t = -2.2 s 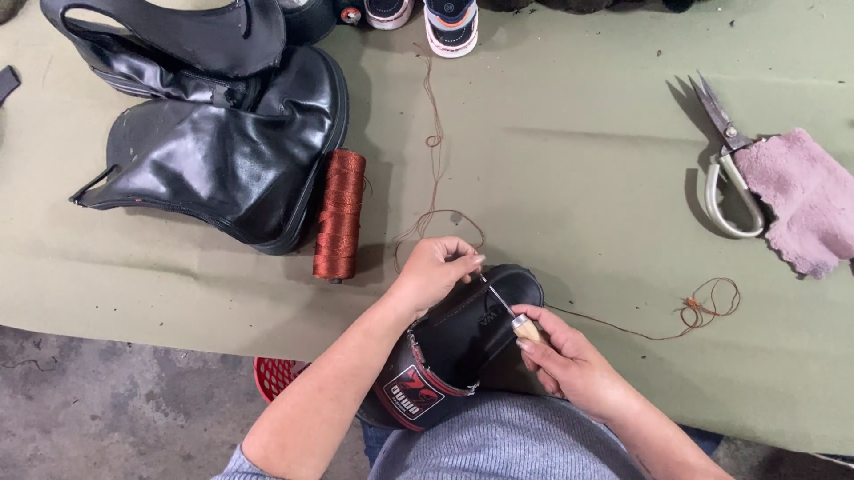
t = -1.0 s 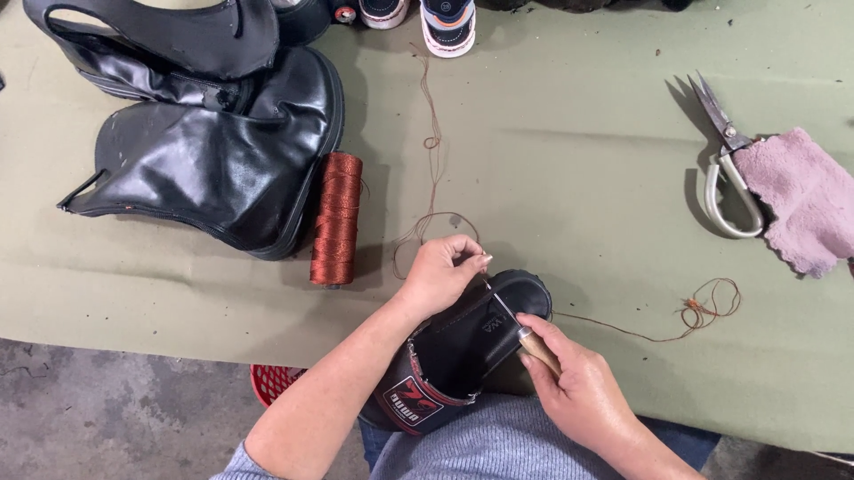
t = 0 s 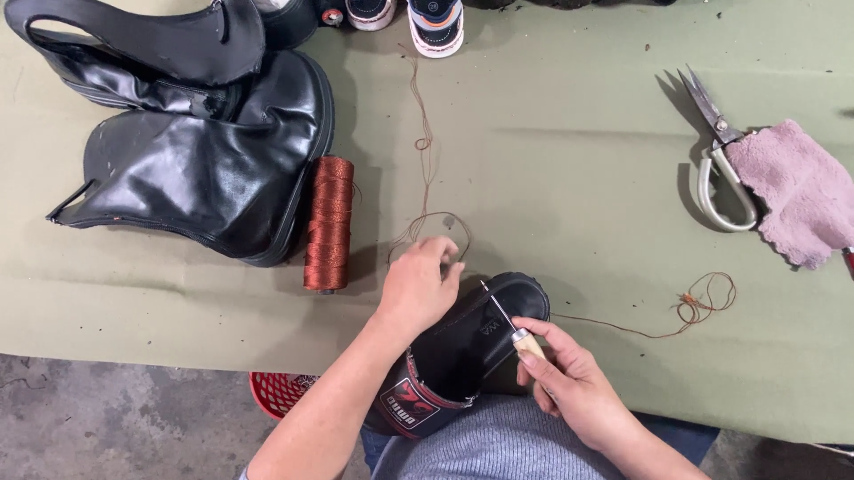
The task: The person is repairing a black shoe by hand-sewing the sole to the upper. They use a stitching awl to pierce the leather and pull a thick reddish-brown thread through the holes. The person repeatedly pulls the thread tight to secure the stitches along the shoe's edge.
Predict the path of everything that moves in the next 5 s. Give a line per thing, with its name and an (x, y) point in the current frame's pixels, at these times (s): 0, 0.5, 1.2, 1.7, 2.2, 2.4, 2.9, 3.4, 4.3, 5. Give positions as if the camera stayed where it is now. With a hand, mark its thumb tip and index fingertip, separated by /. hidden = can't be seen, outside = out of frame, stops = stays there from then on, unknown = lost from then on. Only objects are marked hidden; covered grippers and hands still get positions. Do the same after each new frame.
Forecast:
reddish-brown thread strand: (466, 232) (462, 244) (461, 248) (461, 246) (461, 245) (460, 245) (462, 245) (461, 247) (461, 249) (450, 249)
left hand: (455, 265)/(454, 259) (489, 317)/(486, 272) (486, 311)/(482, 290) (487, 286)/(491, 289) (488, 287)/(492, 291) (487, 288)/(492, 290) (487, 288)/(499, 278) (482, 288)/(493, 288) (492, 308)/(493, 289) (479, 306)/(460, 302)

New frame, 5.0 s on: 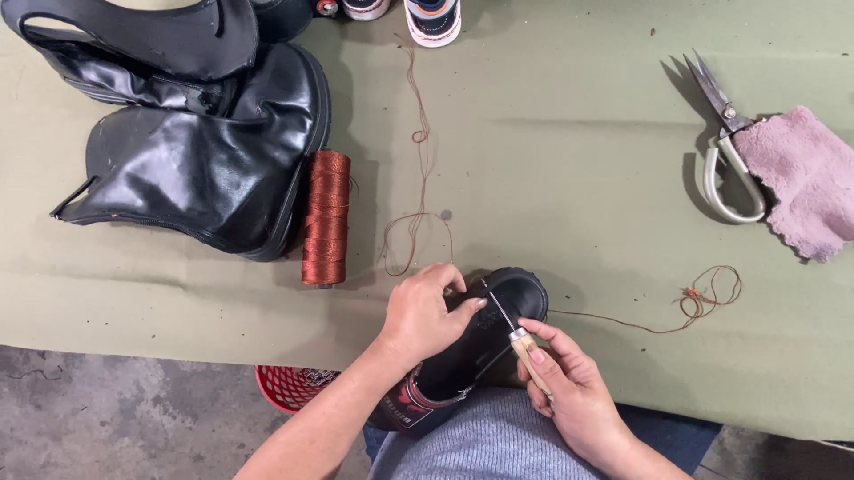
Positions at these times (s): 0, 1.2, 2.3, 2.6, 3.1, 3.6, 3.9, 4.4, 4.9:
black slide sandal with red logo strap: (460, 353) (442, 345) (447, 340) (448, 339) (421, 403) (447, 338) stops
wooden-handled stitching awl: (520, 337) (546, 346) (574, 250) (615, 267) stops
reddish-brown thread strand: (450, 243) (491, 286) (523, 280) (503, 278) (615, 288) (495, 240) (511, 214) (500, 209) (538, 249)
left hand: (479, 300)/(459, 296) (495, 290)/(492, 293) (488, 278)/(500, 261) (488, 276)/(490, 279) (569, 336)/(608, 297) (456, 229)/(443, 249) (462, 257)/(461, 257) (477, 285)/(460, 265) (482, 303)/(460, 276)
right hand: (533, 352)/(517, 324) (559, 371)/(547, 335) (544, 284)/(539, 286) (518, 287)/(520, 267) (495, 330)/(495, 278) (656, 296)/(645, 305) (493, 288)/(482, 244) (478, 269)/(473, 242) (637, 292)/(652, 311)

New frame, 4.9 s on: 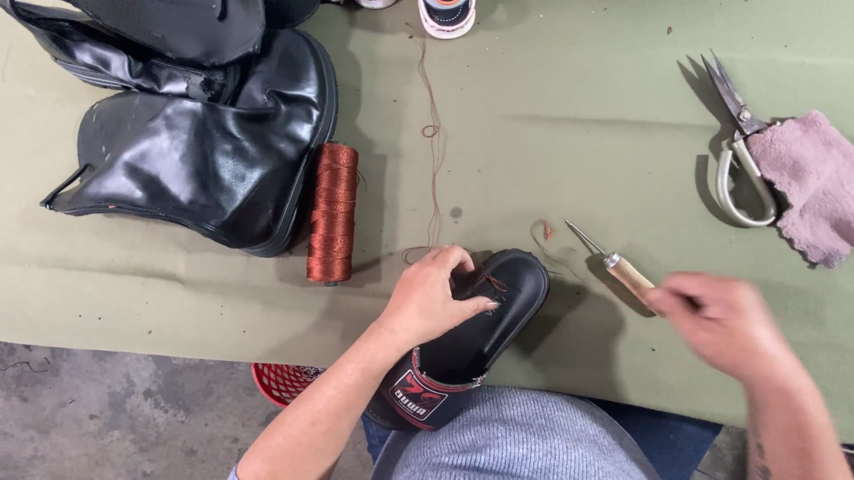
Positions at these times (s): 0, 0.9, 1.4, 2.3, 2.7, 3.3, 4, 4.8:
wooden-handled stitching awl: (619, 268) (619, 268) (619, 268) (619, 268) (619, 268) (619, 268) (615, 282) (557, 332)
reddish-brown thread strand: (547, 251) (602, 311) (505, 286) (479, 213) (503, 218) stops
left hand: (492, 306)/(468, 277) (494, 256)/(482, 279) (503, 230)/(499, 246) (507, 257)/(498, 268) (505, 246)/(509, 257) (498, 237)/(500, 248) (495, 289)/(494, 275) (489, 284)/(493, 273)
right hand: (647, 296)/(661, 316) (715, 315)/(727, 303) (489, 371)/(499, 347) (525, 320)/(528, 298) (525, 310)/(525, 293) (526, 303)/(526, 290) (619, 306)/(618, 286) (564, 353)/(555, 318)

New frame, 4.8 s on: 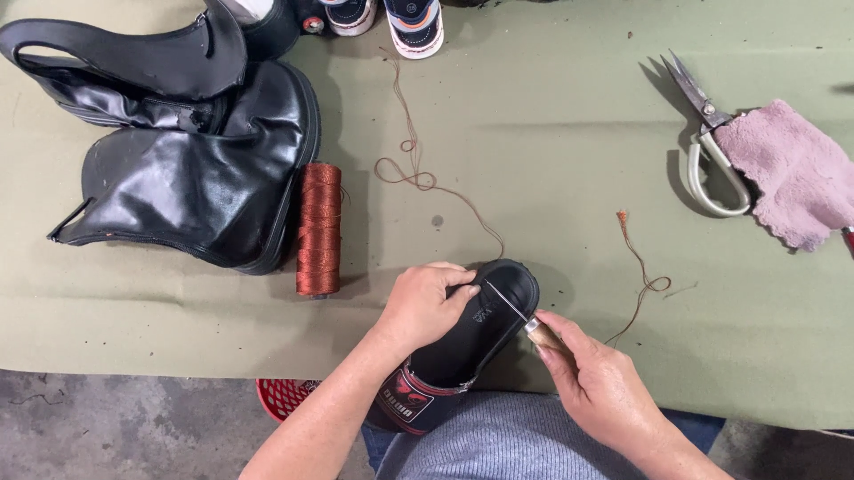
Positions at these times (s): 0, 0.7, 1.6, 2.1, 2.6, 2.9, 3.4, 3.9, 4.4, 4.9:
wooden-handled stitching awl: (536, 329) (535, 328) (514, 308) (532, 321) (513, 316) (502, 306) (513, 318) (533, 331) (529, 330) (526, 329)
left hand: (472, 288)/(476, 277) (472, 286)/(475, 280) (472, 284)/(459, 297) (474, 253)/(471, 279) (474, 294)/(459, 302) (469, 292)/(458, 299) (472, 288)/(461, 300) (472, 270)/(464, 288) (490, 252)/(487, 260) (488, 245)/(484, 258)
right hand: (546, 351)/(537, 317) (545, 349)/(534, 309) (523, 329)/(505, 295) (541, 337)/(522, 309) (521, 337)/(510, 300) (507, 326)/(497, 291) (519, 341)/(509, 299) (542, 348)/(528, 312) (536, 351)/(525, 311) (532, 349)/(521, 311)

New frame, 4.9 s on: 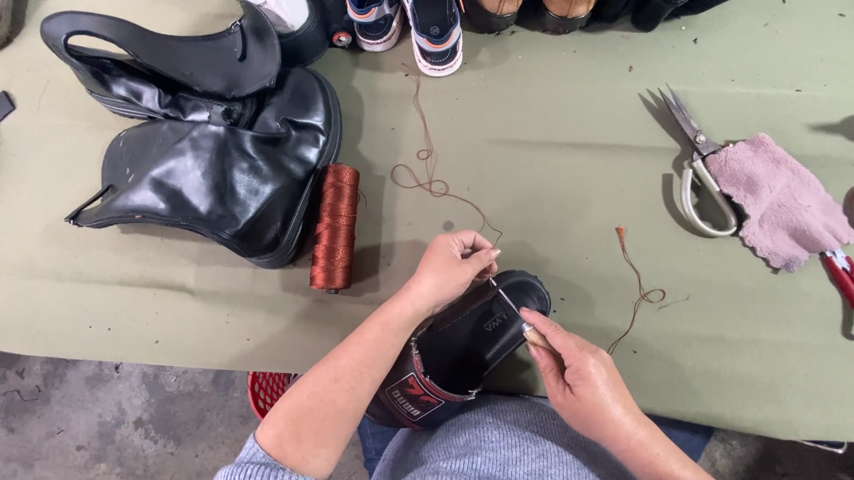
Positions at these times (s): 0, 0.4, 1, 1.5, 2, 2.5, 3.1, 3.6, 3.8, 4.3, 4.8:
wooden-handled stitching awl: (530, 331) (530, 330) (530, 332) (532, 333) (533, 339) (534, 340) (532, 371) (558, 330) (548, 319) (549, 306) (550, 299)
reddish-brown thread strand: (494, 233) (496, 232) (493, 234) (487, 234) (479, 229) (465, 241) (468, 276) (474, 271) (477, 271) stops
left hand: (496, 252)/(492, 264) (498, 252)/(494, 262) (487, 262)/(487, 275) (482, 267)/(483, 280) (479, 276)/(488, 258) (492, 318)/(491, 302) (463, 289)/(439, 279) (475, 289)/(463, 252) (481, 294)/(476, 255) (480, 293)/(477, 264) (479, 300)/(481, 261)
right hand: (535, 350)/(525, 314) (536, 351)/(525, 314) (536, 348)/(528, 314) (537, 349)/(529, 315) (546, 351)/(528, 320) (544, 352)/(529, 320) (547, 384)/(527, 355) (561, 355)/(557, 313) (553, 339)/(547, 303) (558, 320)/(549, 291) (559, 309)/(543, 287)

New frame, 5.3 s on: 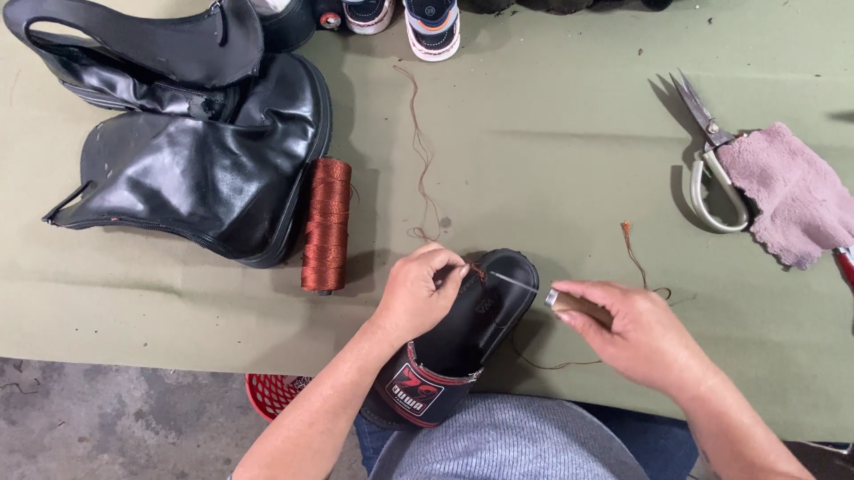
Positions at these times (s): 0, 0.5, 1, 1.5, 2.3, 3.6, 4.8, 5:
wooden-handled stitching awl: (558, 300) (546, 307) (544, 310) (541, 305) (532, 319) (536, 315) (541, 301) (565, 283)
reddish-brown thread strand: (476, 272) (470, 267) (477, 276) (475, 267) (430, 231) (484, 273) (475, 259) (432, 208)
left hand: (461, 268)/(462, 276) (447, 260)/(447, 266) (478, 281)/(479, 258) (477, 285)/(476, 267) (478, 289)/(474, 271) (482, 239)/(480, 254) (475, 228)/(484, 231) (471, 251)/(479, 234)
right hand: (568, 315)/(555, 287) (553, 323)/(544, 295) (552, 327)/(544, 298) (545, 323)/(539, 294) (547, 328)/(533, 306) (537, 334)/(537, 303) (546, 319)/(545, 289) (550, 300)/(564, 283)

